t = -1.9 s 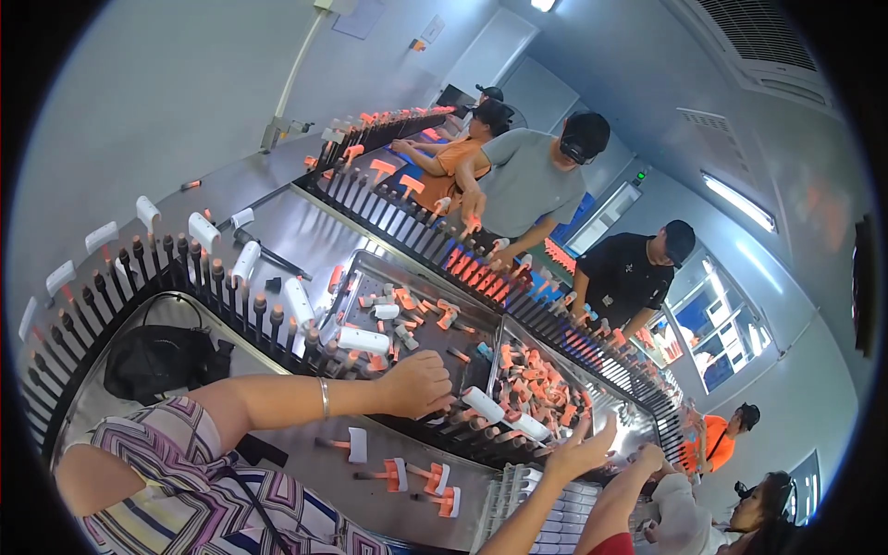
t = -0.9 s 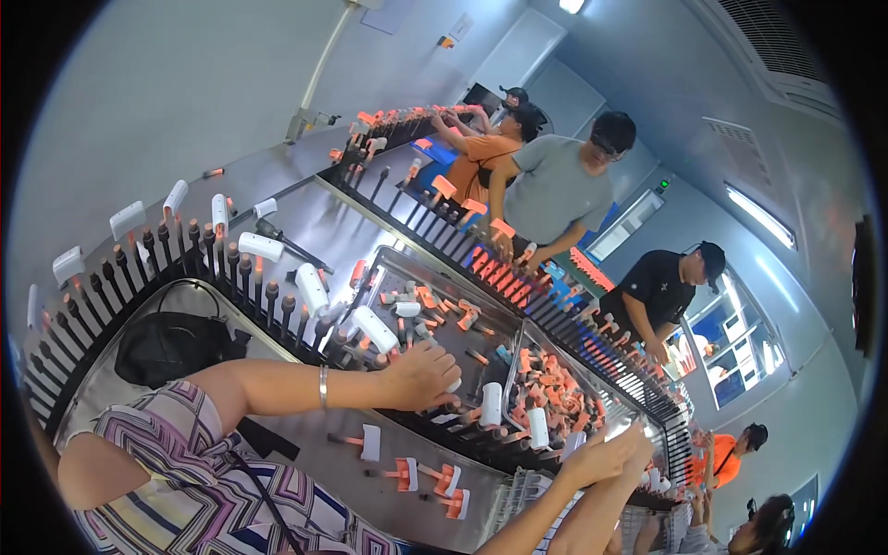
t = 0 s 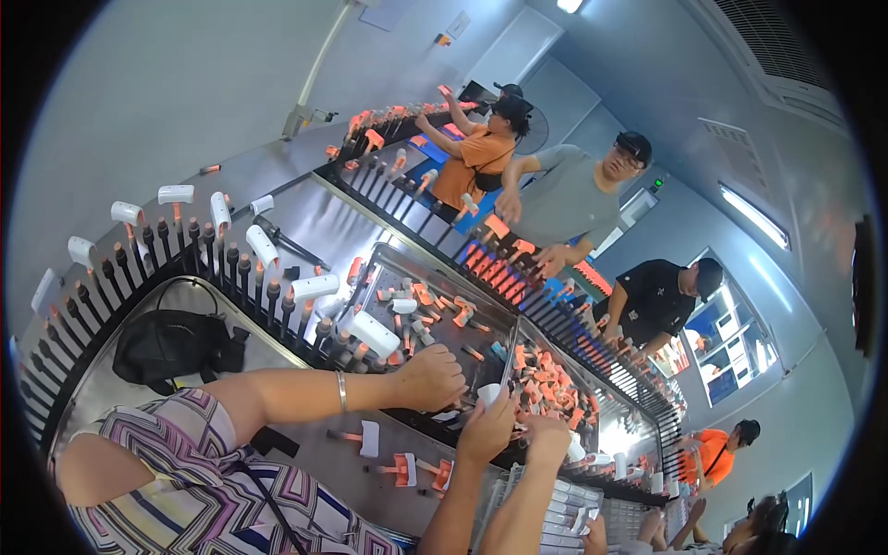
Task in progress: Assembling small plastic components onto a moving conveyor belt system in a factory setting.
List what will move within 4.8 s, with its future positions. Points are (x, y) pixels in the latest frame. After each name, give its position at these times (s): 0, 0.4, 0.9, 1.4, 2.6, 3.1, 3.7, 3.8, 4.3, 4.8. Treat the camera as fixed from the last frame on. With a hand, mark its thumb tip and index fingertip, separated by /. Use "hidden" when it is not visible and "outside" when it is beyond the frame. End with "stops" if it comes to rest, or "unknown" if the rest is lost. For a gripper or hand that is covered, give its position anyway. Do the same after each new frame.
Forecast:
white plastic shell on orange peg: hidden hidden hidden hidden hidden hidden hidden hidden (509, 425) (420, 382)
left hand: (462, 393)/(448, 389) (392, 353)/(380, 348) (434, 383)/(449, 355) (394, 359)/(391, 337) (460, 401)/(477, 366) (475, 408)/(478, 374) (393, 359)/(401, 328) (392, 358)/(399, 326) (489, 421)/(485, 394) (411, 394)/(423, 370)
right hand: (482, 402)/(509, 387) (423, 388)/(457, 371) (439, 397)/(468, 381) (514, 414)/(548, 405) (574, 413)/(598, 408) (566, 409)/(601, 399) (610, 416)/(632, 411) (586, 420)/(607, 414) (501, 429)/(530, 420) (411, 396)/(418, 387)

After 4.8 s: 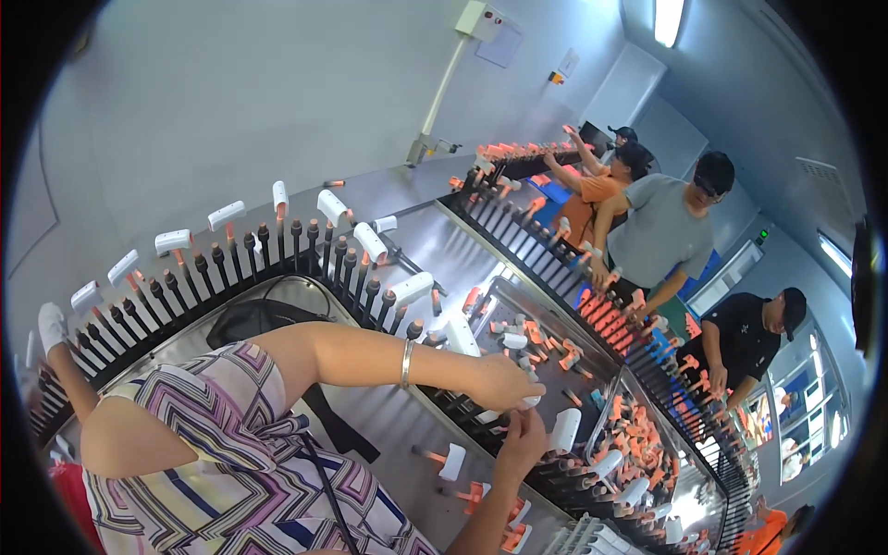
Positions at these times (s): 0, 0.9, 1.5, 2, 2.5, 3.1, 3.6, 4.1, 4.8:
left hand: (520, 411)/(534, 392) (438, 310)/(466, 263) (479, 324)/(501, 287) (487, 372)/(501, 344) (468, 408)/(462, 381) (511, 419)/(528, 386) (527, 422)/(537, 389) (520, 416)/(530, 385) (511, 401)/(535, 364)
right hand: (517, 414)/(526, 408) (511, 513)/(528, 508) outside/(555, 553) outside outside outside outside (514, 524)/(519, 518) (537, 487)/(573, 480)

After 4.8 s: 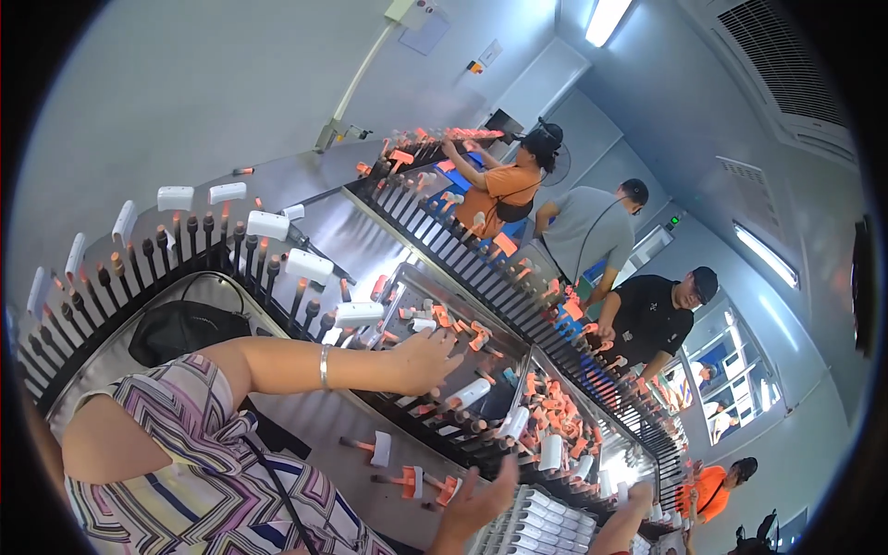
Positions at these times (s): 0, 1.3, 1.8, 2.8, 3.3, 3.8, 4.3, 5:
left hand: (436, 392)/(455, 354) (457, 388)/(446, 367) (513, 410)/(527, 381) (500, 425)/(495, 400) (527, 421)/(557, 391) (501, 415)/(492, 400) (542, 420)/(558, 394) (460, 393)/(449, 382)
right hand: (477, 470)/(509, 459) (606, 427)/(641, 424) (490, 421)/(522, 403) (582, 435)/(611, 427) (546, 439)/(565, 437) (621, 442)/(646, 442) (537, 435)/(561, 436) (543, 443)/(566, 440)

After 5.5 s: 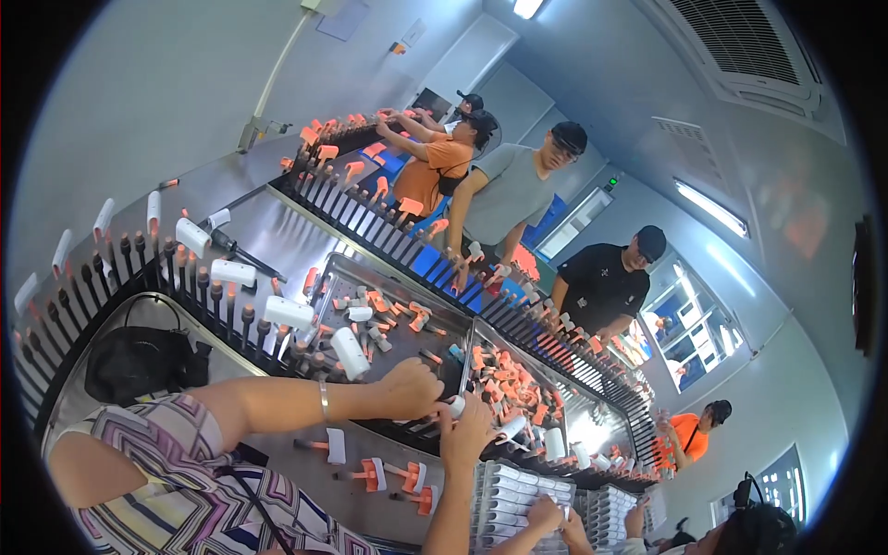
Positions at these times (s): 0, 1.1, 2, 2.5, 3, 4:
left hand: (443, 412)/(424, 396) (408, 378)/(404, 364) (275, 331)/(273, 308) (251, 325)/(242, 302) (285, 370)/(281, 345) (257, 309)/(255, 279)
right hand: (443, 410)/(473, 396) (486, 401)/(503, 399) (340, 381)/(363, 380) (355, 371)/(391, 348) (304, 390)/(327, 363) (250, 399)/(278, 368)

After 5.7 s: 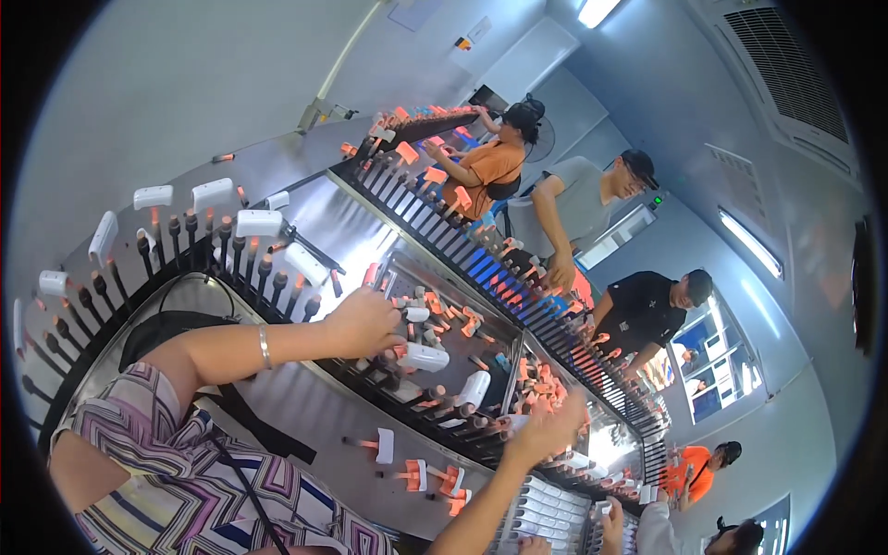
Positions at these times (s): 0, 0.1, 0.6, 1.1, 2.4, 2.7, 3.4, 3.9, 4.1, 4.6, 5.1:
left hand: (397, 348)/(381, 327) (390, 333)/(385, 309) (421, 367)/(404, 357) (472, 371)/(489, 339) (430, 356)/(431, 327) (443, 394)/(445, 362) (313, 374)/(315, 318) (189, 235)/(202, 222) (170, 213)/(184, 197) (103, 220)/(98, 181) (267, 335)/(268, 285)
right hand: (541, 399)/(569, 392) (474, 395)/(490, 392) (436, 409)/(465, 391) (575, 447)/(608, 445) (552, 435)/(588, 422) (569, 456)/(599, 447) (435, 478)/(483, 452) (417, 419)/(463, 395) (361, 392)/(383, 375) (367, 407)/(418, 380) (347, 388)/(394, 365)

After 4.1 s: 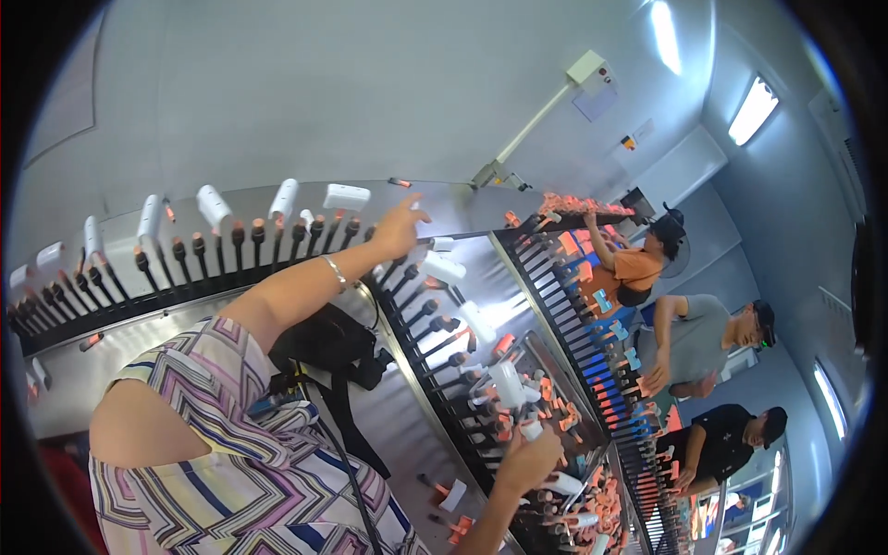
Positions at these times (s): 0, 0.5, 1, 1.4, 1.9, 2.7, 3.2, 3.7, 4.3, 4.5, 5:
left hand: (409, 227)/(427, 221) (355, 201)/(364, 166) (515, 365)/(538, 333) (489, 343)/(497, 317) (574, 409)/(603, 386) (584, 441)/(607, 424) (565, 430)/(570, 418) (580, 463)/(576, 442) (600, 490)/(607, 475) (588, 478)/(581, 465) (632, 512)/(654, 495)
right hand: (524, 432)/(547, 424) (577, 433)/(616, 423) (536, 423)/(579, 416) (526, 428)/(568, 417) (551, 461)/(581, 453) (586, 474)/(615, 470) (595, 499)/(611, 496) (656, 506)/(680, 504) (606, 503)/(624, 500) (662, 521)/(683, 519) (617, 518)/(636, 520)

